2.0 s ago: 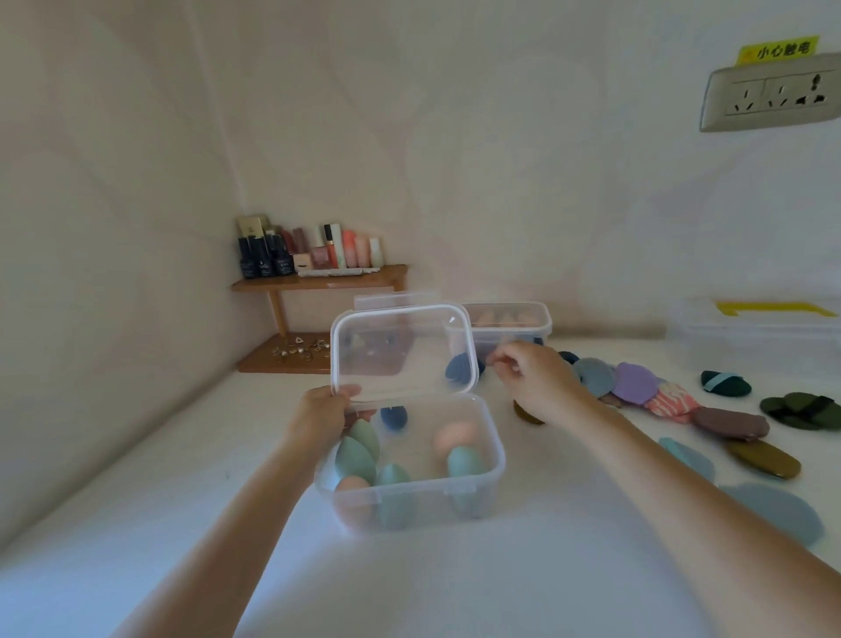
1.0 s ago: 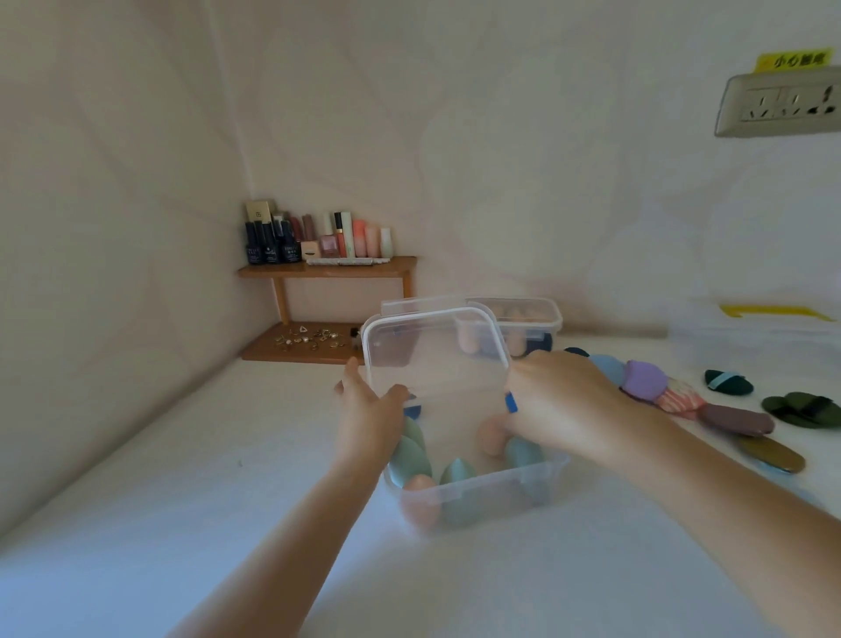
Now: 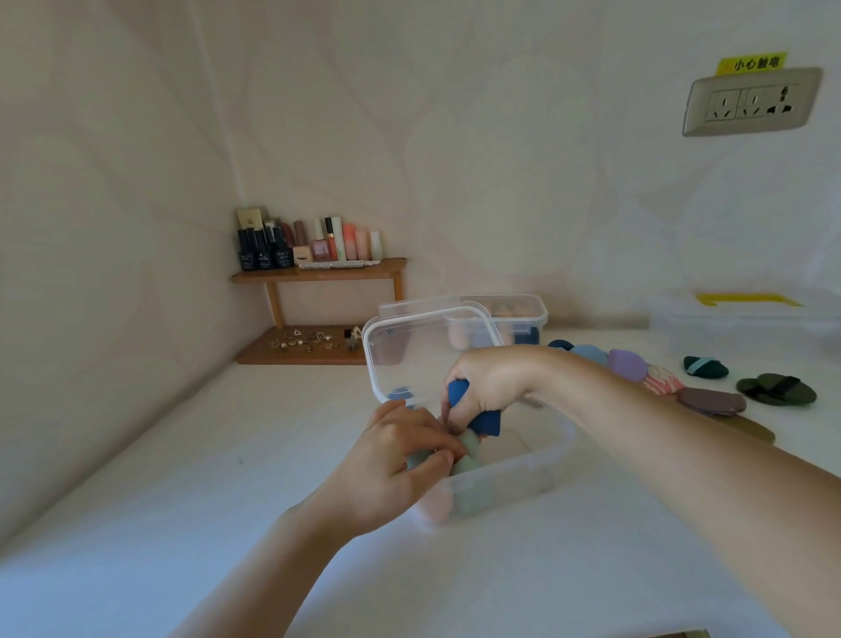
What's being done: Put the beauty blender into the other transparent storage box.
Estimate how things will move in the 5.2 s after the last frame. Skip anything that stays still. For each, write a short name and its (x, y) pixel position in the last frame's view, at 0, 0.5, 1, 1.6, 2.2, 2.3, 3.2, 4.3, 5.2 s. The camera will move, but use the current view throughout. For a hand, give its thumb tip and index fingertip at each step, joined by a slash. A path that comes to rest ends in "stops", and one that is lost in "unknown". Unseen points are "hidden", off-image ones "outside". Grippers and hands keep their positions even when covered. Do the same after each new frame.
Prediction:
clear plastic box with white-rimmed hinged lid: (480, 460) (484, 462) (488, 463) (486, 463) (488, 463) (492, 463) (505, 437) (498, 447) (504, 438)
dark blue beauty blender: (474, 408) (493, 415) (488, 436) (512, 406) (485, 421) (488, 430) (495, 403) (489, 400) (501, 401)
dark blue beauty blender: (560, 345) (560, 345) (560, 345) (560, 345) (560, 345) (560, 345) (555, 345) (522, 415) (518, 424)
left hand: (449, 450)/(470, 456) (441, 455)/(479, 452) (452, 457)/(483, 462) (463, 449)/(479, 454) (465, 451)/(488, 452) (471, 453)/(491, 454) (505, 417)/(517, 400) (493, 430)/(512, 398) (507, 424)/(534, 407)
right hand: (448, 433)/(448, 420) (459, 418)/(468, 413) (450, 440)/(459, 435) (457, 383)/(494, 396) (502, 422)/(480, 415) (508, 419)/(482, 426) (560, 342)/(567, 362) (530, 429)/(504, 406) (547, 351)/(563, 341)

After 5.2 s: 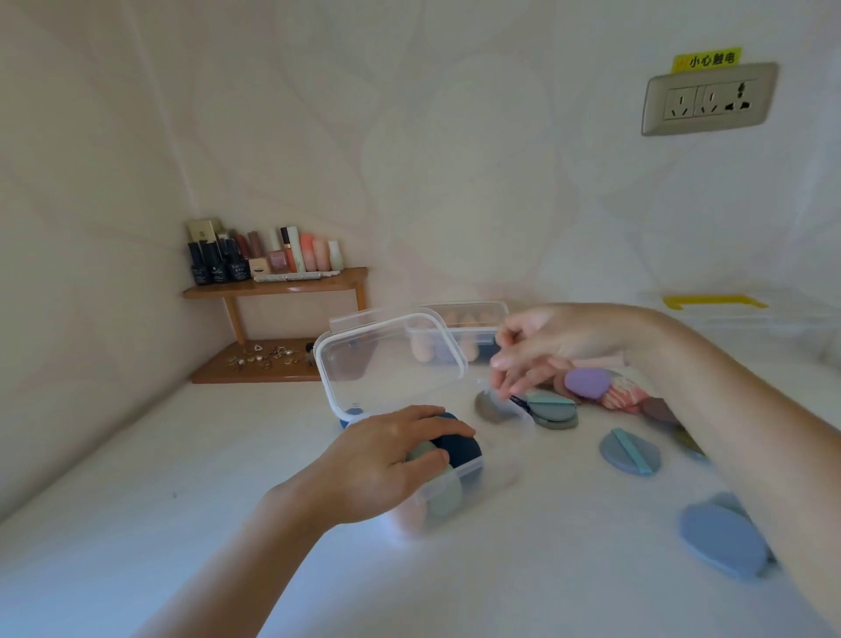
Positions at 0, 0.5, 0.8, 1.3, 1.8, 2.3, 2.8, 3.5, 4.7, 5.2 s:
clear plastic box with white-rimmed hinged lid: (447, 464) (538, 507) (569, 525) (562, 513) (538, 507) (531, 505) (470, 505) (354, 535) (412, 536) (480, 524)
dark blue beauty blender: (443, 424) (523, 459) (548, 472) (542, 468) (513, 455) hidden hidden (370, 477) (413, 476) (477, 450)
dark blue beauty blender: (459, 450) (556, 489) (586, 506) (573, 498) (536, 470) (522, 463) (462, 456) (374, 509) (433, 491) (495, 465)
dark blue beauty blender: (351, 417) (351, 417) (351, 417) (351, 417) (351, 417) (351, 417) (351, 417) (351, 417) (468, 472) (535, 454)
pale pink beauty blender: hidden outside outside (753, 424) (585, 488) (564, 515) (522, 512) stops
left hand: (447, 450)/(480, 429) (574, 493)/(583, 472) (635, 545)/(610, 477) (606, 521)/(602, 481) (578, 501)/(567, 474) (550, 490)/(557, 468) (507, 497)/(499, 406) (380, 550)/(391, 502) (433, 539)/(449, 484) (517, 519)/(506, 440)
right hand: (495, 367)/(511, 356) (765, 399)/(764, 401) outside (753, 442)/(727, 402) (593, 498)/(568, 472) (571, 493)/(555, 488) (499, 522)/(491, 492) (422, 424)/(396, 404) (490, 471)/(458, 460) (514, 426)/(505, 416)

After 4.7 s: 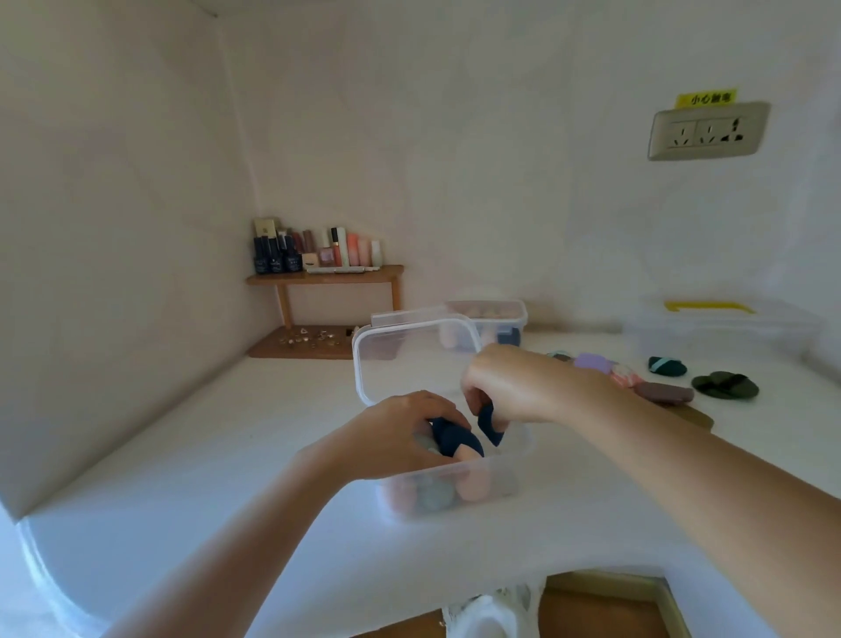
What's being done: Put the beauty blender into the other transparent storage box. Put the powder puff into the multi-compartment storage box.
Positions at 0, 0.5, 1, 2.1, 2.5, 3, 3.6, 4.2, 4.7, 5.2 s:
clear plastic box with white-rimmed hinged lid: (447, 460) (500, 456) (503, 433) (515, 434) (520, 427) (601, 275) (585, 305) (582, 323) stops
dark blue beauty blender: (443, 430) (496, 413) (506, 399) (506, 399) (506, 399) (591, 259) hidden hidden hidden hidden
dark blue beauty blender: (459, 442) (510, 426) (520, 414) (520, 414) (520, 414) (600, 273) hidden hidden hidden hidden
dark blue beauty blender: (490, 421) (543, 411) (543, 411) (543, 411) (543, 411) (634, 253) hidden hidden hidden hidden
pale pink beauty blender: (470, 474) (470, 474) (470, 474) (470, 474) (470, 474) (621, 285) (605, 312) (589, 338) stops
clear multi-compartment box with yellow handle: (716, 332) (716, 332) (716, 332) (716, 332) (716, 332) (716, 332) (716, 332) (716, 332) (716, 332) (741, 315)
left hand: (463, 461)/(476, 426) (527, 450)/(521, 397) (418, 347)/(439, 370) (524, 468)/(511, 370) (527, 462)/(517, 366) (597, 314)/(600, 227) (588, 323)/(595, 272) (581, 343)/(601, 305) (681, 333)/(681, 309) (697, 299)/(704, 273)
right hand: (507, 419)/(482, 412) (527, 388)/(521, 382) (536, 471)/(549, 380) (560, 449)/(544, 394) (564, 439)/(549, 377) (700, 362)/(700, 363) (684, 373)/(685, 364) (679, 376)/(682, 364) (787, 390)/(776, 396) (783, 377)/(784, 385)

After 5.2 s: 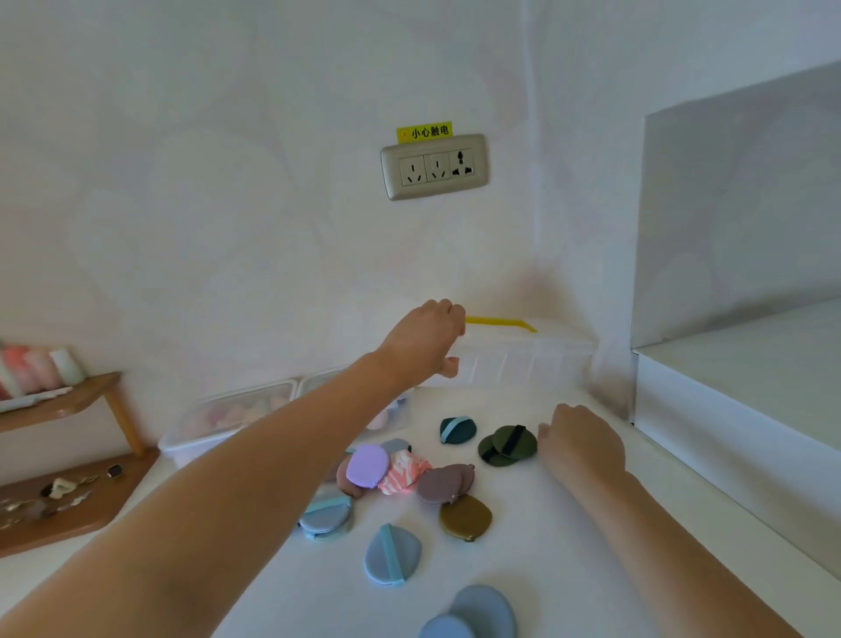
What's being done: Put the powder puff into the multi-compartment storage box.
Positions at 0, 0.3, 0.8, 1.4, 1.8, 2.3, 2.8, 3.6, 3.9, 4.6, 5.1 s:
clear multi-compartment box with yellow handle: (510, 353) (491, 319) (220, 558) outside outside outside outside outside outside outside (40, 622)
purple powder puff: (367, 466) (367, 466) (367, 466) (367, 466) (367, 466) (367, 466) (367, 466) (367, 466) (367, 466) (367, 466) (290, 511)
left hand: (457, 353)/(460, 321) (415, 339)/(411, 295) outside outside outside outside outside outside outside outside outside
right hand: (554, 418)/(558, 423) (562, 382)/(564, 369) (352, 461)/(353, 429) outside/(122, 636) outside outside outside/(107, 622) outside outside/(181, 628) outside/(155, 574) (342, 449)/(348, 438)

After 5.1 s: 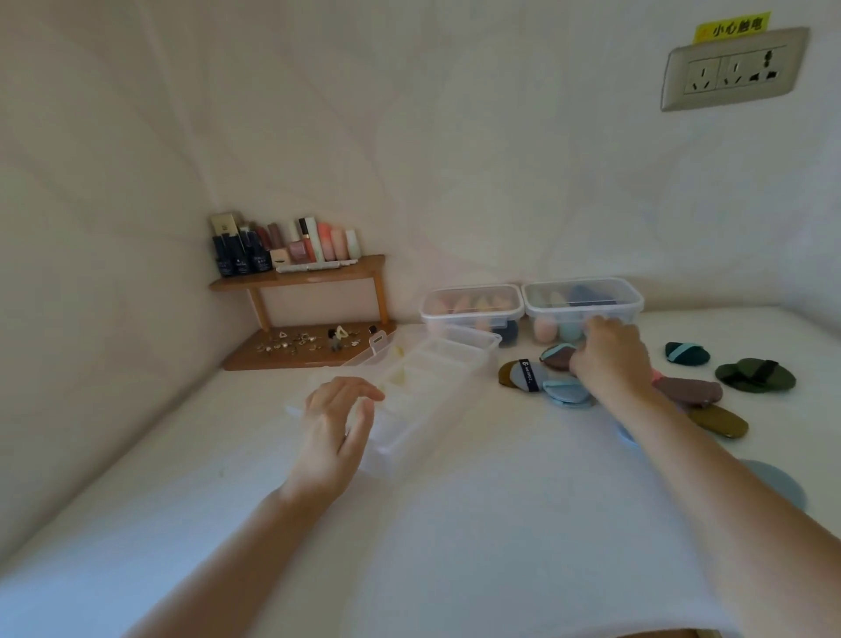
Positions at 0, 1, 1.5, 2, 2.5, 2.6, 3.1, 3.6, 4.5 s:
clear multi-compartment box with yellow handle: (418, 395) (422, 406) (428, 406) (440, 397) (445, 393) (446, 392) (444, 395) (442, 397) (446, 391)
purple powder puff: (553, 384) (409, 420) (422, 462) (437, 459) (449, 452) stops
gray-blue powder puff with teal strap: (566, 388) (566, 388) (563, 387) (560, 386) (557, 377) (558, 378) (485, 367) (453, 420) (456, 430)
left hand: (366, 395)/(382, 399) (414, 451)/(403, 399) (436, 460)/(431, 438) (478, 481)/(439, 462) (455, 445)/(456, 438) (455, 446)/(455, 436) (451, 448)/(444, 432) (450, 447)/(441, 429) (470, 450)/(459, 411)
right hand: (587, 344)/(588, 337) (412, 408)/(407, 408) (454, 388)/(453, 405) (560, 405)/(564, 382) (554, 376)/(574, 390) (558, 375)/(577, 390) (500, 346)/(502, 362) (463, 398)/(487, 410) (622, 460)/(624, 417)

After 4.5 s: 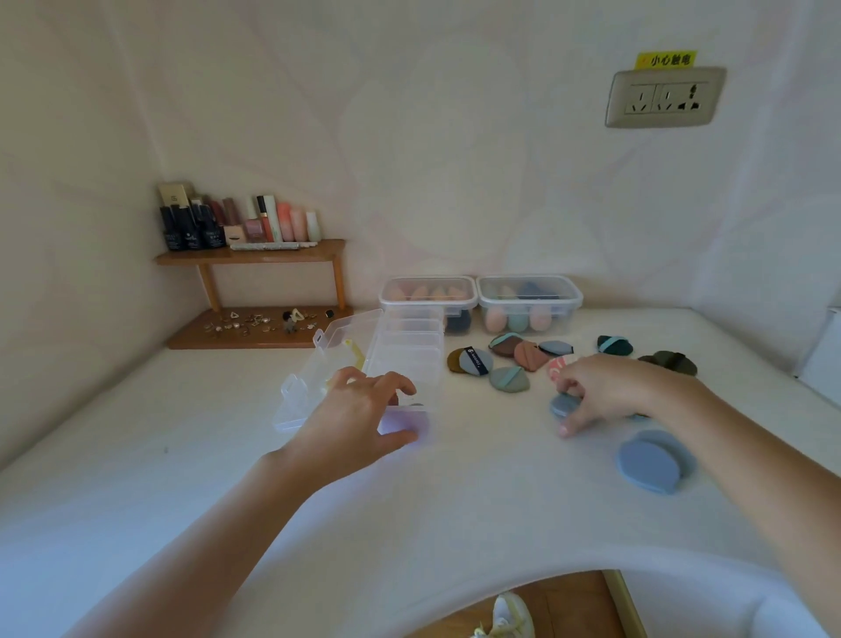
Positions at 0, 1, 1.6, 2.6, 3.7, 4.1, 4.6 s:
gray-blue powder puff with teal strap: (568, 406) (406, 369) (416, 390) (415, 406) (415, 406) (415, 406) hidden
blue teardrop powder puff: (649, 466) (649, 466) (649, 466) (649, 466) (579, 484) (531, 430) (413, 383)
left hand: (421, 425)/(413, 389) (410, 424)/(403, 401) (397, 415)/(380, 406) (421, 421)/(420, 394) (430, 424)/(428, 397) (425, 427)/(412, 397) (421, 434)/(409, 409)
right hand: (555, 434)/(559, 398) (413, 355)/(408, 355) (421, 374)/(416, 378) (457, 378)/(449, 379) (570, 486)/(567, 448) (523, 431)/(530, 424) (415, 381)/(417, 379)

